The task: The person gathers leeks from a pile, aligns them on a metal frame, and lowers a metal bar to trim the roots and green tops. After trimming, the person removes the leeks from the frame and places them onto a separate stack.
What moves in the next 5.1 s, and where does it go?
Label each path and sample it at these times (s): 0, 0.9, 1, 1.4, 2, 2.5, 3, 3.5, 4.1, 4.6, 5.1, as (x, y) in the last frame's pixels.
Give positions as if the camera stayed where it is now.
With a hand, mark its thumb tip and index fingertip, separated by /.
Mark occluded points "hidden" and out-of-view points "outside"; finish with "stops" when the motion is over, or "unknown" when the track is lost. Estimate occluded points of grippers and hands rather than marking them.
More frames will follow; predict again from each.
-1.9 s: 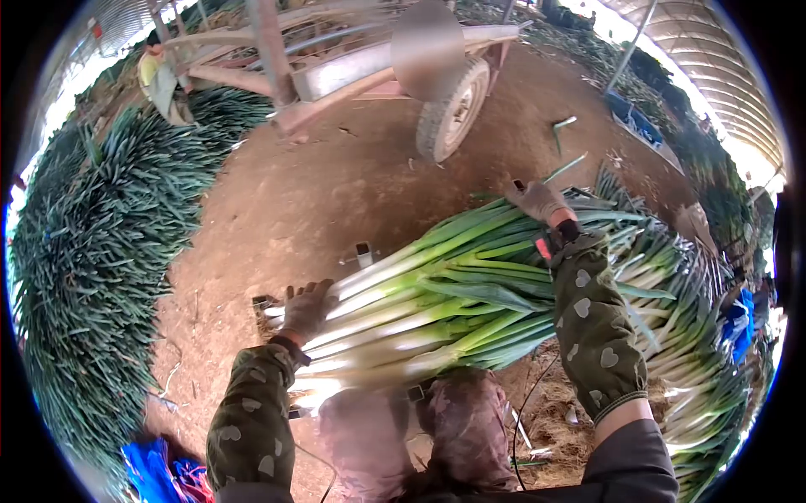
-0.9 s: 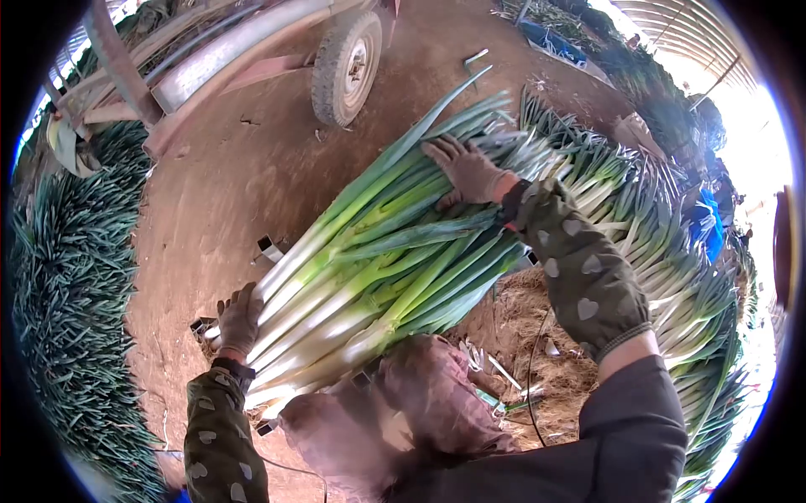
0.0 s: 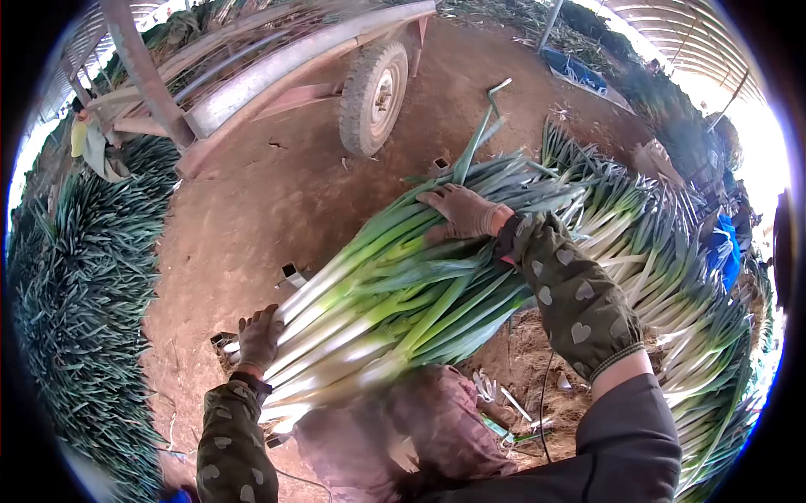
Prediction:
loose green leek leaf: hidden hidden hidden hidden hidden hidden (475, 341) (495, 402) (581, 361) hidden hidden
left hand: (280, 321)/(276, 305) (280, 319)/(276, 303) (279, 319)/(275, 303) (279, 319)/(274, 302) (297, 334)/(268, 305) unknown
right hand: (427, 240)/(423, 194) (476, 203)/(450, 185) (471, 208)/(445, 189) (478, 230)/(449, 188) (385, 299)/(377, 269) (361, 310)/(361, 293) (498, 366)/(499, 360) (499, 410)/(510, 405) (592, 373)/(594, 356) (660, 298)/(662, 291) (632, 302)/(633, 290)

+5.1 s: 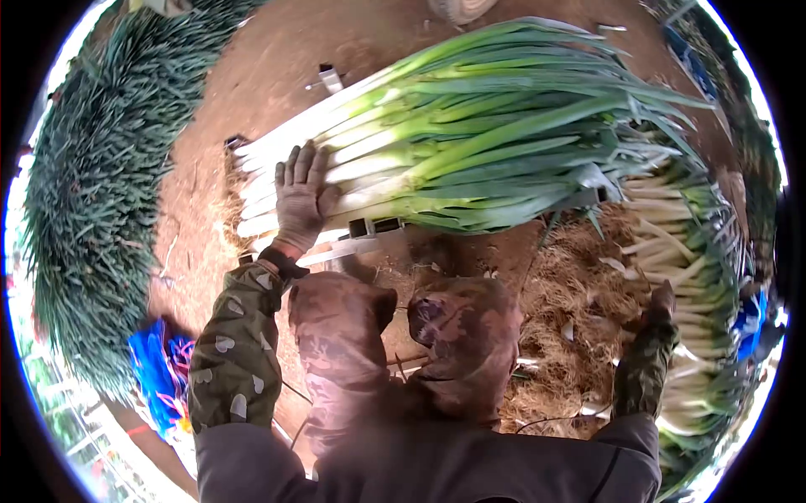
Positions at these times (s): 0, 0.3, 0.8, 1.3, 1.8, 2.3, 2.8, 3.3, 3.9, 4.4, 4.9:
single leek: hidden hidden (670, 288) (715, 224) (439, 178) (421, 191) (413, 166) (417, 187) (388, 179) (390, 181) (371, 185)
left hand: (339, 185)/(326, 146) (340, 188)/(325, 146) (315, 223)/(293, 195) (308, 236)/(290, 218) (307, 237)/(264, 203) (304, 211)/(296, 200) (276, 222)/(267, 215) (256, 229)/(255, 221) (259, 220)/(253, 214) (258, 211)/(252, 199) (208, 207)/(223, 187)
right hand: (664, 289)/(669, 279) (657, 288)/(664, 276) (640, 302)/(645, 281) (730, 183)/(745, 161) (331, 202)/(308, 185) (432, 192)/(437, 162) (488, 161)/(466, 128) (456, 184)/(456, 156) (410, 174)/(410, 162) (408, 173)/(414, 166) (403, 174)/(404, 166)

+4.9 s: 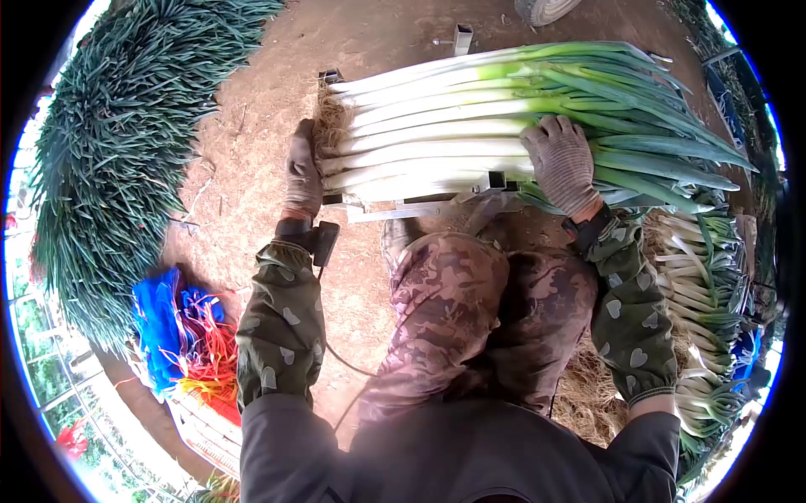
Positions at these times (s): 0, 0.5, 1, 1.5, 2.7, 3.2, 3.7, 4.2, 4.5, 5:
left hand: (298, 134)/(312, 120) (324, 129)/(321, 111) (453, 129)/(431, 88) (451, 128)/(432, 90) (451, 128)/(434, 90) (447, 129)/(434, 95) stops
right hand: (528, 144)/(528, 137) (525, 143)/(527, 135) (534, 140)/(538, 132) (627, 132)/(630, 125) (594, 153)/(617, 117) (551, 131)/(566, 95) (559, 101)/(563, 97) (566, 89)/(564, 76) (548, 89)/(559, 71) (546, 96)/(561, 66)

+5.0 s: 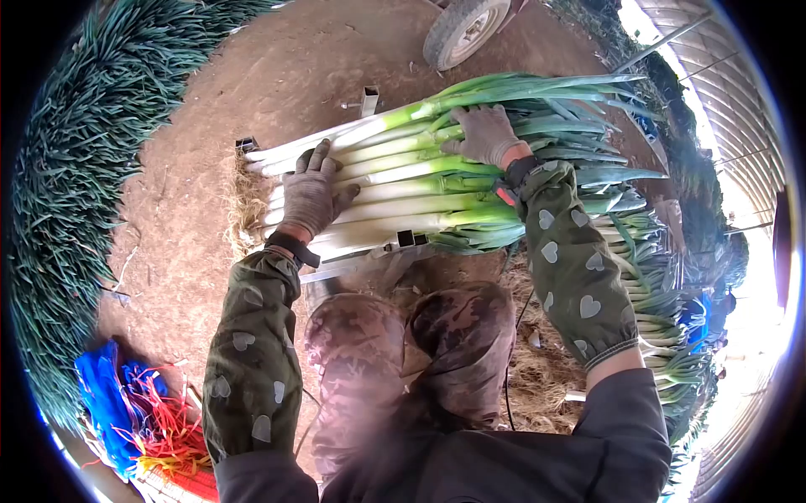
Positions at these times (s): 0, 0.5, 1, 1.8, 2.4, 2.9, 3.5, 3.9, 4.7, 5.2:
left hand: (355, 190)/(336, 165) (350, 179)/(336, 166) (348, 177)/(336, 167) (346, 177)/(334, 165) (345, 176)/(332, 152) (348, 180)/(330, 150) (348, 177)/(331, 151) (349, 181)/(334, 158) (350, 179)/(335, 152) (348, 179)/(334, 151)
right hand: (444, 148)/(459, 116) (443, 154)/(449, 133) (519, 142)/(509, 129) (463, 171)/(462, 127) (466, 187)/(466, 163) (471, 191)/(472, 168) (469, 189)/(470, 170) (487, 179)/(479, 145) (522, 263)/(549, 235) (508, 206)/(532, 179)

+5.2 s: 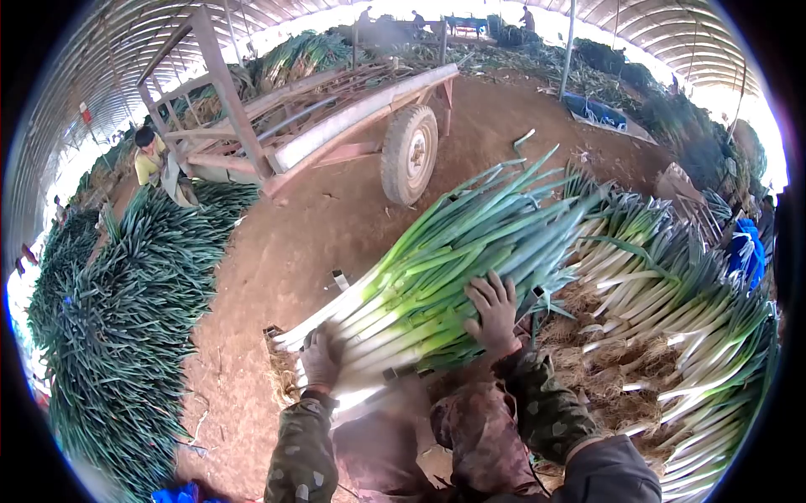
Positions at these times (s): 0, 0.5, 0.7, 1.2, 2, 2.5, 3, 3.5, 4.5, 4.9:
hinged flat metal bar: (412, 395) (412, 395) (412, 395) (412, 395) (412, 395) (412, 395) (412, 395) (412, 395) (430, 405) (440, 446)
left hand: (342, 342)/(326, 325) (341, 342)/(327, 325) (363, 336)/(345, 315) (392, 331)/(374, 307) (387, 330)/(373, 308) (377, 322)/(348, 305) (379, 322)/(351, 306) stops
right hand: (460, 318)/(470, 286) (452, 306)/(457, 276) (455, 306)/(459, 278) (481, 275)/(491, 254) (449, 292)/(460, 253) (431, 307)/(438, 266) (434, 304)/(442, 263) (461, 403)/(468, 389) (436, 454)/(443, 444) (475, 497)/(483, 459)

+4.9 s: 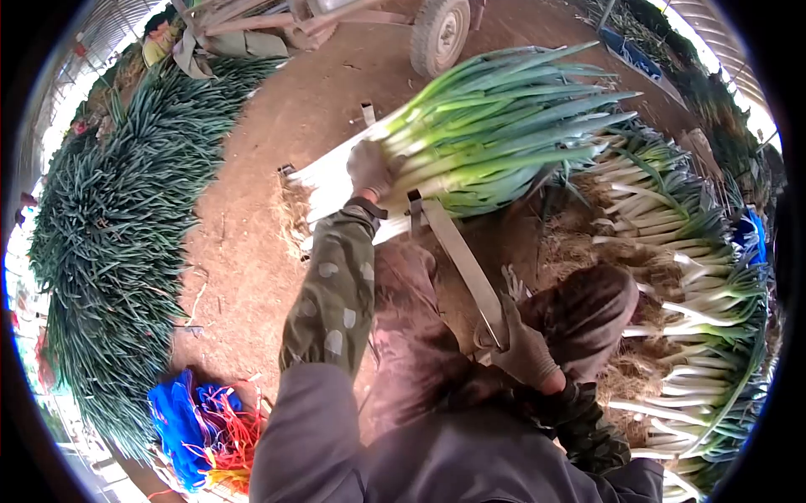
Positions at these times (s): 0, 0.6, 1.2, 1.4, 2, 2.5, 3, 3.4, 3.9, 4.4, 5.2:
hinged flat metal bar: (466, 270) (426, 109) (392, 113) (391, 108) (392, 100) (391, 100) (388, 93) (391, 109) (395, 119) (396, 125) (404, 135)
left hand: (405, 157)/(377, 140) (399, 178)/(370, 145) (402, 195)/(372, 146) (400, 191)/(373, 146) (348, 209)/(310, 190) (364, 90)/(344, 76) (385, 68)/(375, 59) (393, 86)/(383, 95) (399, 90)/(391, 99) (403, 97)/(399, 103) (409, 89)/(399, 101)
right hand: (493, 352)/(503, 305) (396, 20)/(403, 18) (353, 64)/(366, 61) (354, 67)/(378, 64) (361, 80)/(363, 86) (364, 83)/(375, 86) (372, 91)/(384, 88) (374, 93)/(386, 88) (403, 90)/(410, 83) (403, 96)/(411, 84) (343, 124)/(342, 134)

